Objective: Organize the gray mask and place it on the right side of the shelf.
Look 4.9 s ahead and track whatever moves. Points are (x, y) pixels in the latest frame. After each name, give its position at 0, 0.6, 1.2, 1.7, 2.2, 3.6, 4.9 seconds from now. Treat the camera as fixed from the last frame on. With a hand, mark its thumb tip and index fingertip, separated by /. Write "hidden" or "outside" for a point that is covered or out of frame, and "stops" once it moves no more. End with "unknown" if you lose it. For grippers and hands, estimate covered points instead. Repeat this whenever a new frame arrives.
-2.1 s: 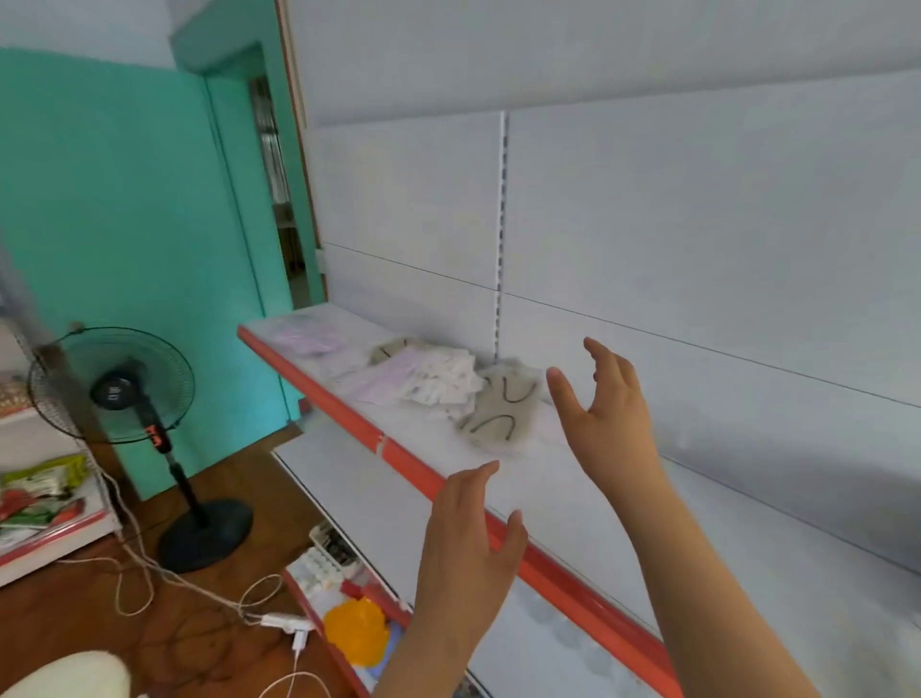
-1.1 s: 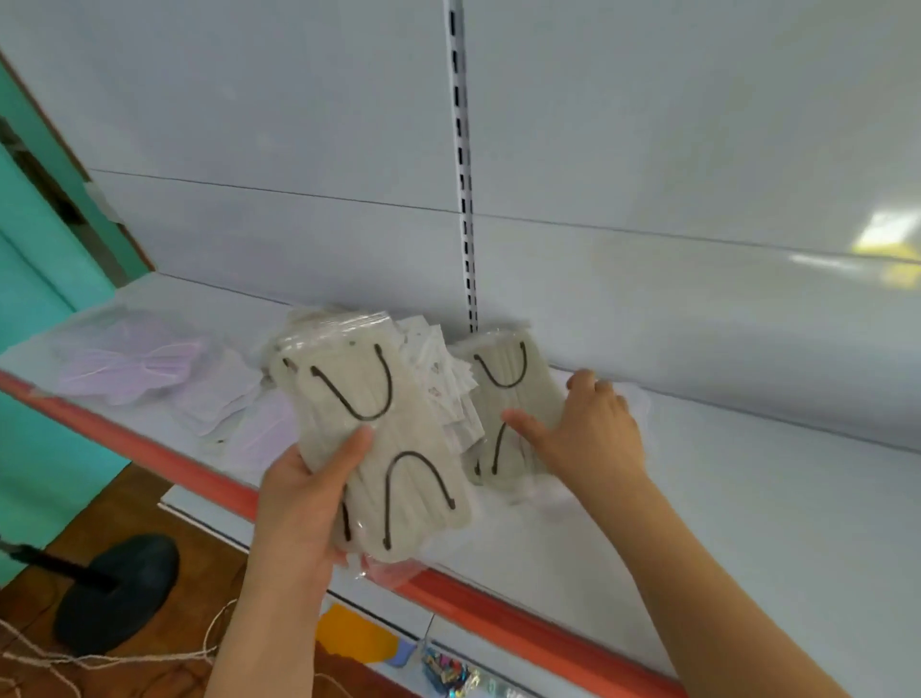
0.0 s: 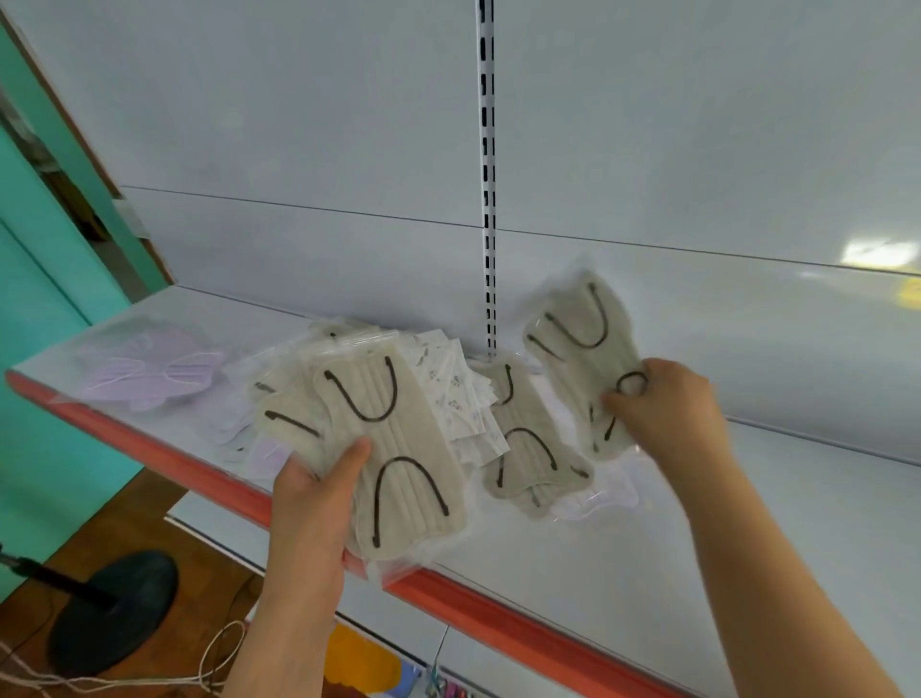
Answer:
stack of gray masks with black ear loops: (381, 446) (359, 445) (428, 437) (379, 437) (375, 442) (337, 462) (155, 398)
left hand: (366, 435)/(345, 412) (362, 436)/(343, 423) (405, 415)/(420, 399) (378, 429)/(355, 412) (369, 430)/(353, 412) (341, 437)/(312, 427) (160, 387)/(133, 369)
right hand: (613, 397)/(632, 399) (516, 457)/(570, 438) (480, 429)/(499, 454) (532, 450)/(588, 438) (639, 407)/(655, 423) (573, 443)/(578, 455) (335, 420)/(367, 419)

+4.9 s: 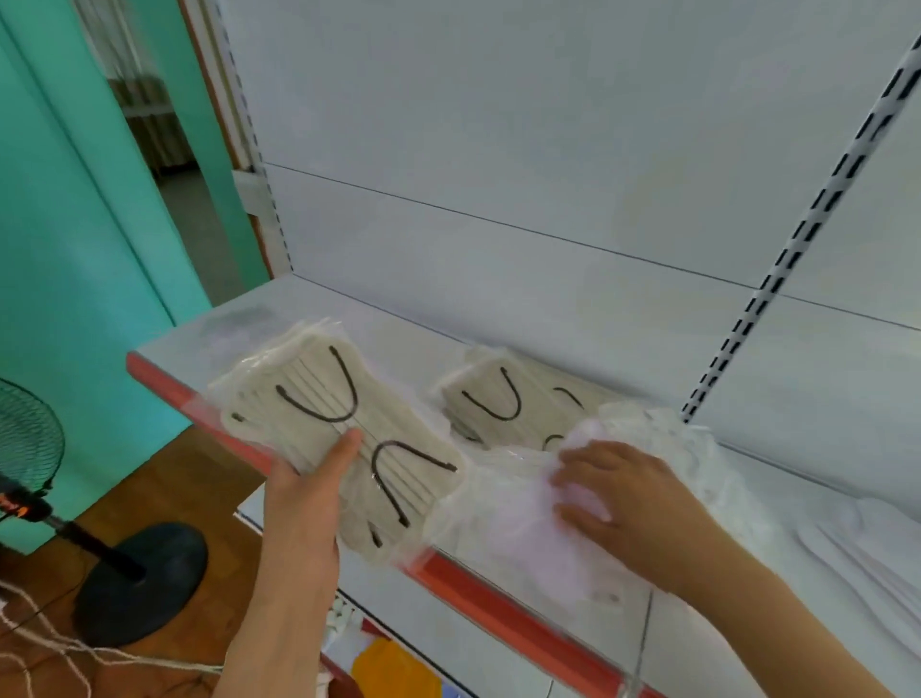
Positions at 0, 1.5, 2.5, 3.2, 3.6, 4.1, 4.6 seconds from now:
stack of gray masks with black ear loops: (350, 439) (349, 373) (339, 376) (323, 371) (330, 370) (469, 341) (611, 440)
left hand: (359, 427)/(327, 400) (351, 359)/(347, 330) (343, 358)/(340, 337) (311, 339)/(315, 321) (326, 339)/(321, 310) (488, 347)/(492, 304) (611, 505)/(619, 442)
right hand: (555, 496)/(563, 487) (547, 304)/(566, 322) (564, 353)/(581, 374) (490, 421)/(557, 355) (512, 331)/(535, 334) (502, 297)/(522, 309) (594, 454)/(635, 381)

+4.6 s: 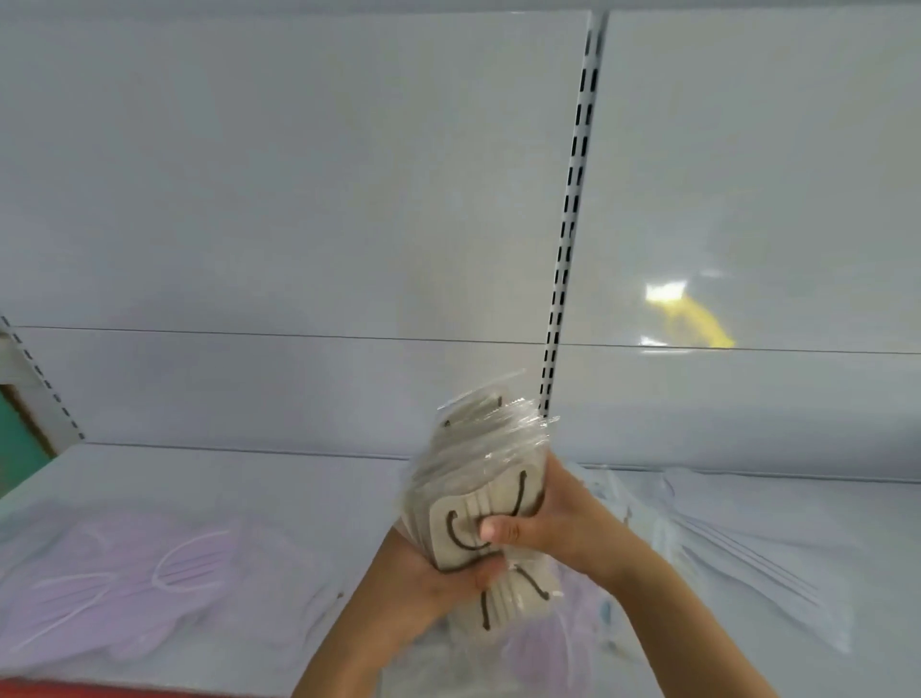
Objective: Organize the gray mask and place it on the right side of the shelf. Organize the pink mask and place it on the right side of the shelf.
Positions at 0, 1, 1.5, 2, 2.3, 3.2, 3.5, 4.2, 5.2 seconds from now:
stack of gray masks with black ear loops: (482, 511) (786, 479) (861, 633) outside outside outside outside outside hidden
left hand: (501, 570)/(490, 509) (783, 568)/(701, 486) (815, 684)/(740, 551) outside/(845, 554) outside outside outside outside outside
right hand: (470, 535)/(484, 451) (862, 445)/(810, 423) outside/(906, 568) outside outside outside outside outside outside

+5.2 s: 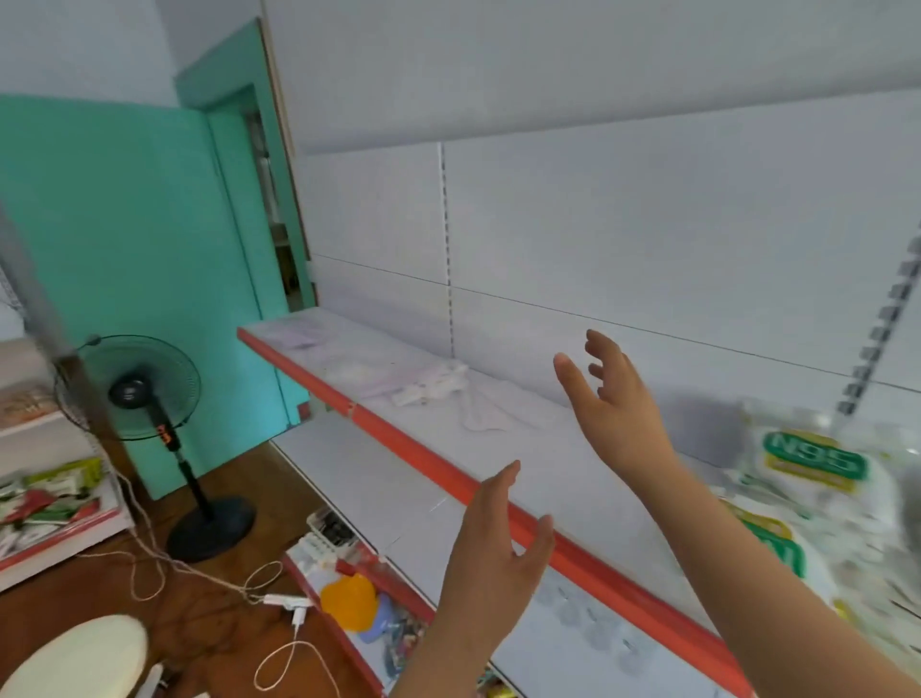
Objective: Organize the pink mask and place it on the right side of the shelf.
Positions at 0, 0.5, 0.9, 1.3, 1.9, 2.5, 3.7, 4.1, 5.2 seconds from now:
stack of pink masks: (494, 404) (494, 404) (500, 394) (401, 365) (321, 347) (284, 354) (241, 333) (239, 341) (252, 315)
left hand: (542, 505)/(514, 448) (429, 421)/(430, 401) (428, 382)/(435, 370) (400, 353)/(402, 363) (319, 342)/(320, 335) (281, 352)/(284, 349) (243, 334)/(235, 331) (240, 340)/(235, 337) (254, 304)/(257, 304)
right hand: (552, 355)/(579, 329) (455, 404)/(503, 379) (502, 374)/(506, 366) (439, 351)/(430, 349) (388, 352)/(393, 357) (322, 337)/(317, 328) (289, 324)/(320, 315) (281, 324)/(312, 310) (296, 294)/(306, 288)

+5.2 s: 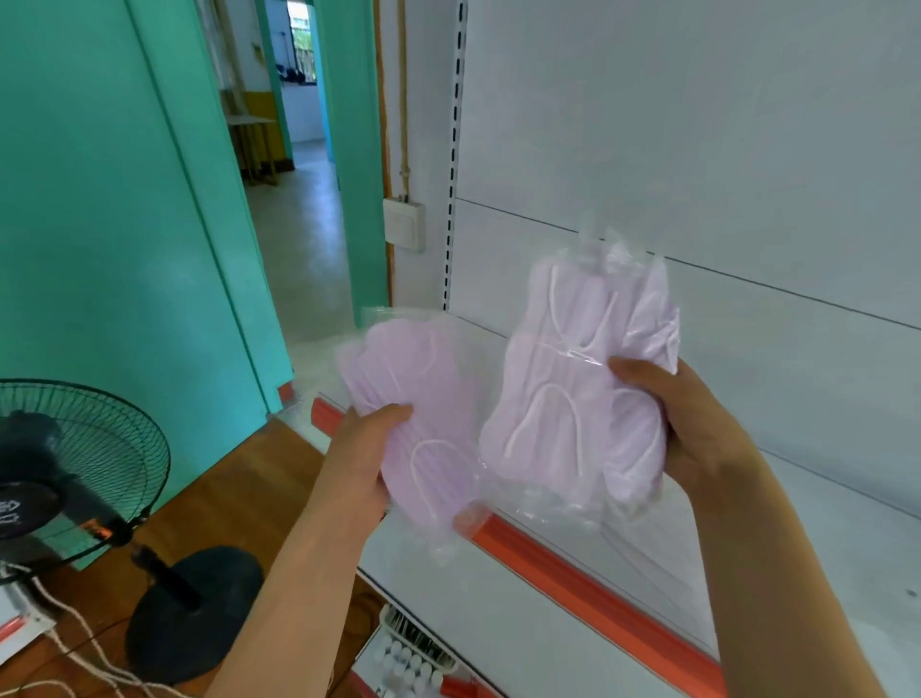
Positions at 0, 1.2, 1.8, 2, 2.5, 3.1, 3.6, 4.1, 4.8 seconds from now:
stack of pink masks: (414, 417) (531, 351) (549, 406) (490, 384) (466, 396) (556, 392) (648, 426) (630, 450) outside
left hand: (421, 387)/(418, 380) (535, 363)/(530, 331) (559, 425)/(549, 366) (499, 381)/(481, 350) (478, 375)/(446, 349) (571, 411)/(571, 368) (630, 494)/(612, 418) (640, 527)/(642, 482) outside
right hand: (589, 377)/(583, 341) (563, 377)/(618, 301) (580, 346)/(584, 310) (608, 430)/(653, 400) (707, 439)/(733, 447) (637, 427)/(656, 369) (645, 469)/(677, 405) (632, 500)/(651, 423) outside

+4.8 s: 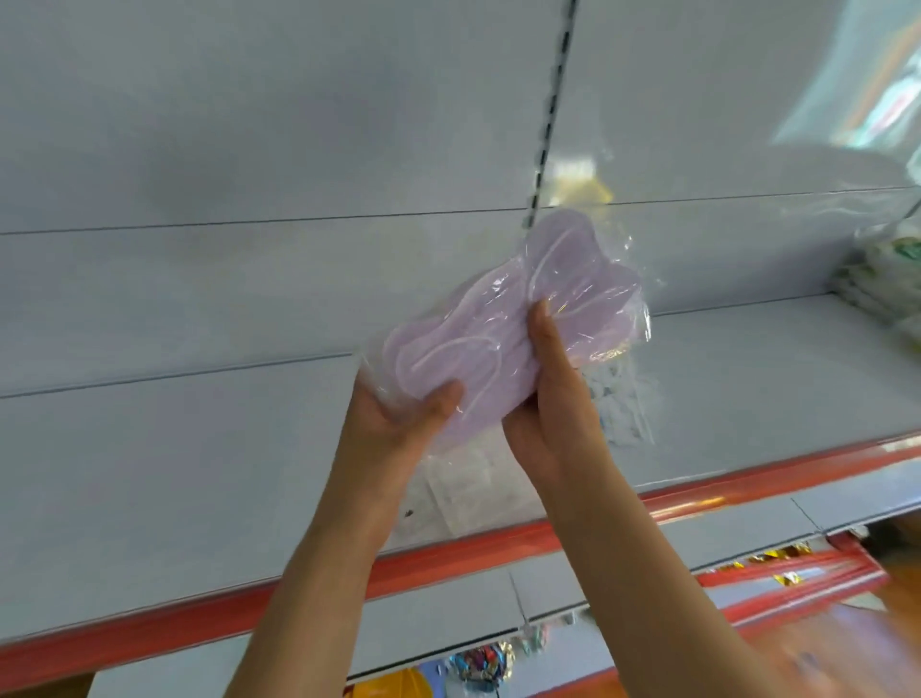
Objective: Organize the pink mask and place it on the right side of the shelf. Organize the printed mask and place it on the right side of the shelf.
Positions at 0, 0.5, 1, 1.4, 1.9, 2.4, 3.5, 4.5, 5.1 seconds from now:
stack of pink masks: (507, 328) outside outside outside outside outside hidden hidden hidden
bunch of white printed masks: (619, 400) (619, 400) (619, 400) (619, 400) (619, 400) (619, 400) (619, 400) (619, 400) (587, 389)
left hand: (473, 389)/(444, 339) (911, 400)/(832, 362) outside outside outside outside outside (731, 334)/(684, 312) (597, 423)/(542, 392)
right hand: (533, 311)/(504, 301) outside outside outside outside outside (920, 233)/(888, 187) (738, 252)/(715, 218) (602, 402)/(601, 350)

